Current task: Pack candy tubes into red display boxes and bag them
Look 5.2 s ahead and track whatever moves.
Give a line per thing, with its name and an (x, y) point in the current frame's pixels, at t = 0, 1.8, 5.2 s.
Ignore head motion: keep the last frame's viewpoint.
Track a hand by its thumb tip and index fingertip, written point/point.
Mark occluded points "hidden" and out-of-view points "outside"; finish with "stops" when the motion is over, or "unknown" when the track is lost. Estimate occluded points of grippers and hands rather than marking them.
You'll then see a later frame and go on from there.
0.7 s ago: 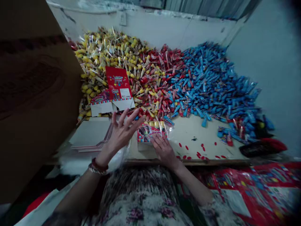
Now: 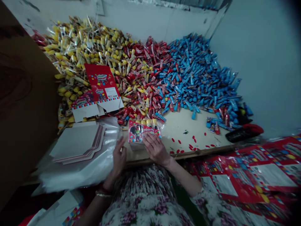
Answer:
filled red display box in clear bag: (144, 133) (153, 153) hidden
black water bottle: (237, 135) (237, 135) (194, 125)
red bottle cap with loop: (253, 130) (253, 130) (202, 120)
right hand: (147, 146)/(141, 138) (177, 155)/(176, 142) (202, 131)/(198, 114)

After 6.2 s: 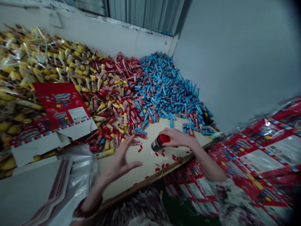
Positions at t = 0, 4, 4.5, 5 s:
black water bottle: (158, 144) hidden hidden (165, 192)
red bottle cap with loop: (164, 138) hidden hidden (187, 145)

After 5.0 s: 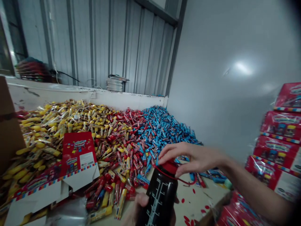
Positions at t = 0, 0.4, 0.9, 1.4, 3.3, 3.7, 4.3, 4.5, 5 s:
black water bottle: (159, 200) (152, 192) (148, 205) (158, 210) hidden hidden hidden hidden hidden
red bottle cap with loop: (168, 168) (161, 172) (160, 181) (169, 200) hidden hidden hidden hidden hidden
red display box with white interior: (68, 169) (68, 169) (68, 169) (68, 169) (68, 169) (68, 169) (68, 169) (74, 162) (80, 154)
right hand: (175, 176)/(158, 164) (154, 178)/(152, 170) (152, 172)/(155, 176) (161, 181)/(166, 196) unknown

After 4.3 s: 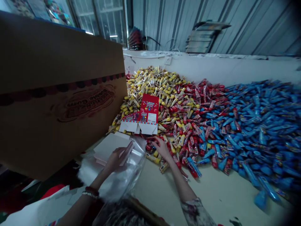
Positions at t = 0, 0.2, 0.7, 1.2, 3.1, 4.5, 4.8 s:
red display box with white interior: (143, 117) (145, 115) (149, 111) (155, 122) outside (132, 200) (138, 195)
left hand: (128, 152)/(128, 149) (144, 128)/(144, 131) (150, 129)/(146, 120) (144, 114)/(149, 109) outside (140, 187)/(151, 174) (132, 183)/(148, 173)
right hand: (154, 142)/(154, 137) (156, 132)/(157, 127) (160, 125)/(159, 121) (172, 101)/(173, 91) (196, 198)/(183, 176) outside/(155, 225) outside/(170, 221)

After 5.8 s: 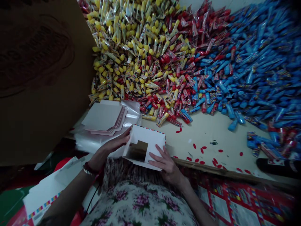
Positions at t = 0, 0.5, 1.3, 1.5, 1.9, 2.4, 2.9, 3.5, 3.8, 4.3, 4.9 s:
red display box with white interior: (144, 148) (150, 153) (152, 159) (151, 159) (150, 160) (157, 145) (165, 128) (156, 122) (165, 121) stops
red and white cardboard insert: (102, 116) (102, 116) (102, 116) (102, 116) (102, 116) (102, 116) (102, 116) (100, 116) (102, 115) (130, 130) (161, 121)
right hand: (158, 166)/(149, 162) (159, 163)/(162, 152) (141, 174)/(142, 156) (141, 174)/(142, 157) (140, 176)/(140, 159) (227, 165)/(231, 152) unknown

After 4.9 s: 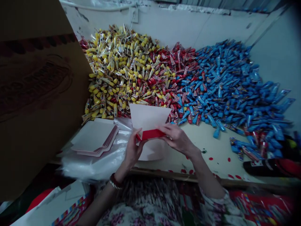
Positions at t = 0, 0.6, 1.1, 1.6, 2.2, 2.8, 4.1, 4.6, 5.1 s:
red display box with white interior: (150, 135) (150, 135) (151, 144) (149, 141) (160, 131) (160, 136) (163, 128) stops
red and white cardboard insert: (151, 134) (152, 140) (149, 152) (148, 153) (157, 140) (157, 144) (158, 137) stops
left hand: (144, 139)/(140, 128) (140, 142)/(130, 133) (139, 143)/(135, 134) (150, 145)/(148, 138) (163, 140)/(160, 130) (159, 141)/(154, 132) (113, 102)/(111, 103) (120, 99)/(118, 99) unknown
right hand: (161, 136)/(155, 126) (163, 138)/(171, 125) (159, 143)/(159, 142) (161, 146)/(158, 138) (173, 136)/(175, 133) (173, 138)/(175, 137) (130, 105)/(132, 102) (131, 105)/(133, 105) (131, 109)/(136, 108)

